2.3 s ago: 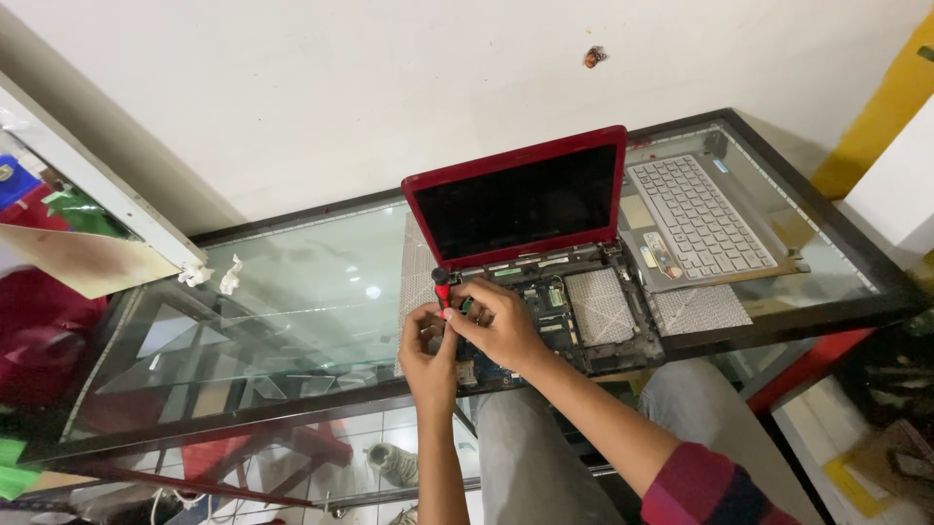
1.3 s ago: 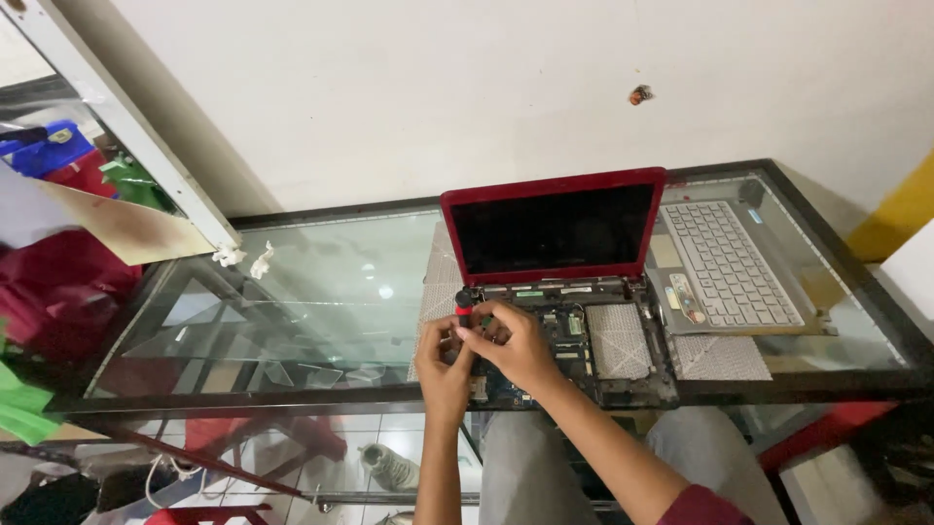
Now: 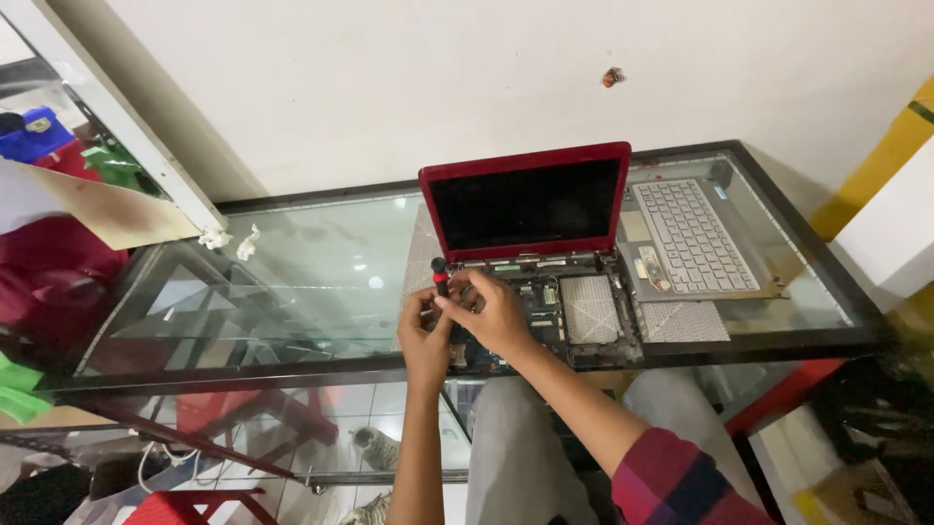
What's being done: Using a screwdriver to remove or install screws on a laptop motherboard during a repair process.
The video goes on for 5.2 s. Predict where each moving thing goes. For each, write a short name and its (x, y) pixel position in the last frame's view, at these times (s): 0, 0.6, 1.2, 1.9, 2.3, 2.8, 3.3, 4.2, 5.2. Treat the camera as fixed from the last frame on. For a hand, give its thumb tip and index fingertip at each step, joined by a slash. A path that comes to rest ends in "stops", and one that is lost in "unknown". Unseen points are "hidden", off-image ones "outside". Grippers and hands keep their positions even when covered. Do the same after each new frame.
red and black screwdriver: (442, 287) (442, 284) (446, 288) (446, 282) (455, 271) (460, 271) (456, 273) (439, 281) (443, 283)
left hand: (453, 296)/(446, 294) (453, 298)/(450, 285) (458, 303)/(448, 294) (455, 301)/(446, 292) (446, 308)/(439, 282) (414, 320)/(405, 289) (423, 318)/(422, 294) (446, 302)/(441, 291) (450, 300)/(441, 297)
right hand: (438, 299)/(449, 284) (437, 300)/(446, 284) (439, 298)/(453, 294) (441, 295)/(446, 283) (452, 286)/(455, 278) (459, 281)/(460, 274) (454, 283)/(458, 277) (437, 300)/(438, 278) (441, 297)/(438, 281)

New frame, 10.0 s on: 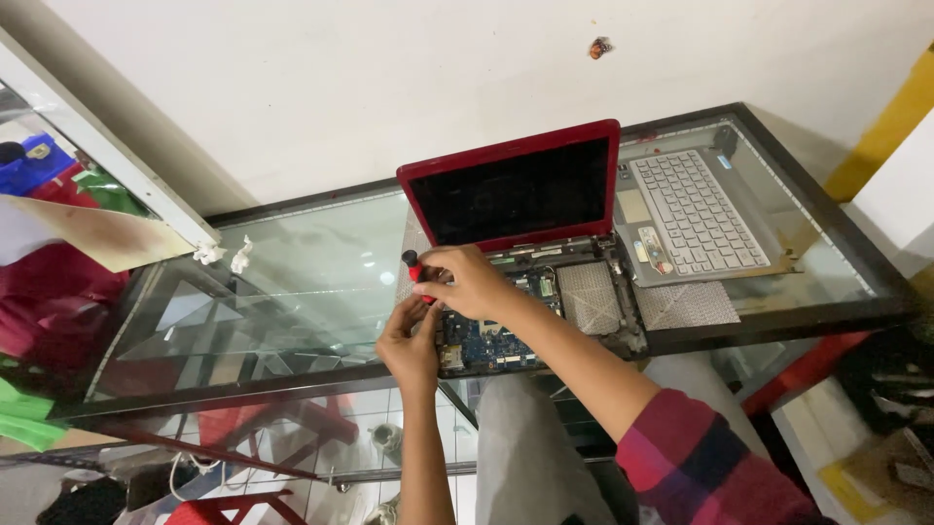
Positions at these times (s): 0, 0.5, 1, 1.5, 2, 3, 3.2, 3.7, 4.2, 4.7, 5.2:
right hand: (416, 289)/(413, 272) (415, 295)/(410, 284) (413, 294)/(422, 287) (424, 293)/(413, 287) (411, 287)/(418, 274) (413, 289)/(420, 278) (417, 287)/(418, 276) (413, 286)/(415, 268) (426, 277)/(405, 250) (414, 290)/(412, 260) (415, 288)/(402, 267)

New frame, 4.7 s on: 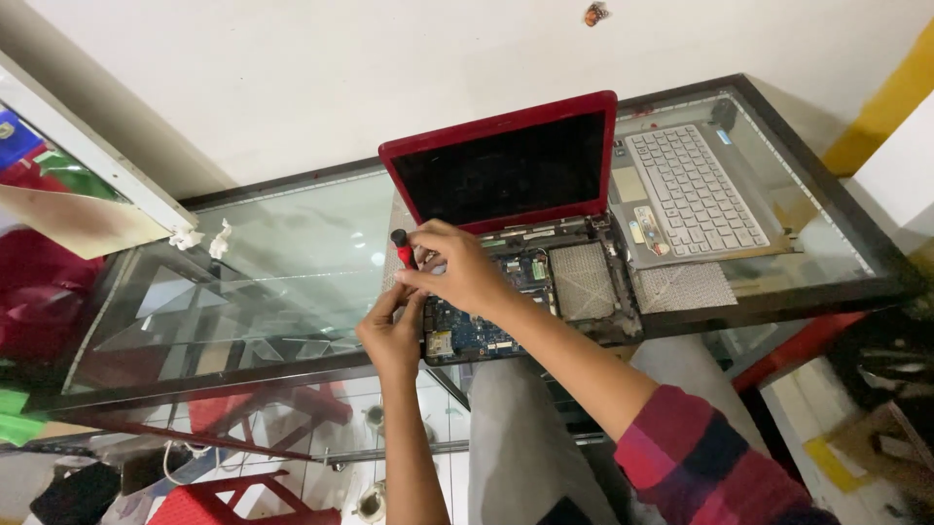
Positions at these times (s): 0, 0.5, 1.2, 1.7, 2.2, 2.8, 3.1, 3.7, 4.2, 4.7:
right hand: (400, 275)/(398, 244) (401, 274)/(387, 251) (399, 280)/(383, 254) (400, 278)/(393, 253) (409, 265)/(393, 243) (403, 270)/(407, 256) (409, 274)/(404, 258) (405, 268)/(405, 233) (398, 281)/(385, 259) (410, 271)/(404, 243)

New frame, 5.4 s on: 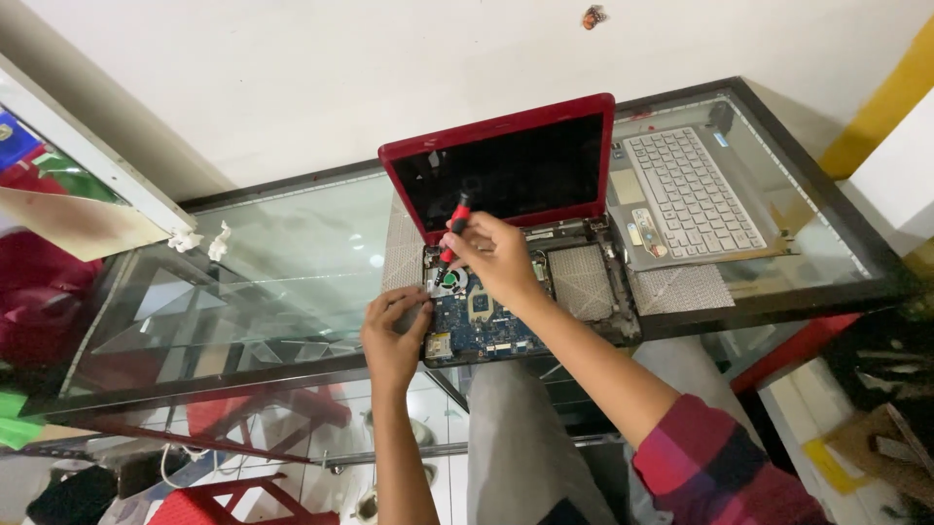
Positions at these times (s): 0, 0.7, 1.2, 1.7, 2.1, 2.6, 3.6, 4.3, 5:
red and black screwdriver: (454, 236) (453, 243) (452, 248) (441, 257) (425, 269) (402, 267) stops
left hand: (432, 305)/(426, 296) (411, 291)/(415, 298) (410, 292)/(413, 296) (398, 296)/(409, 288) (402, 298)/(412, 293) (420, 294)/(417, 284) (424, 299)/(414, 294) (418, 300)/(421, 292) (426, 297)/(419, 286)
right hand: (442, 239)/(444, 224) (448, 241)/(451, 231) (451, 244)/(453, 239) (433, 261)/(439, 249) (418, 278)/(420, 261) (401, 283)/(400, 267) (392, 284)/(387, 270) (394, 287)/(384, 265) (393, 266)/(373, 242)

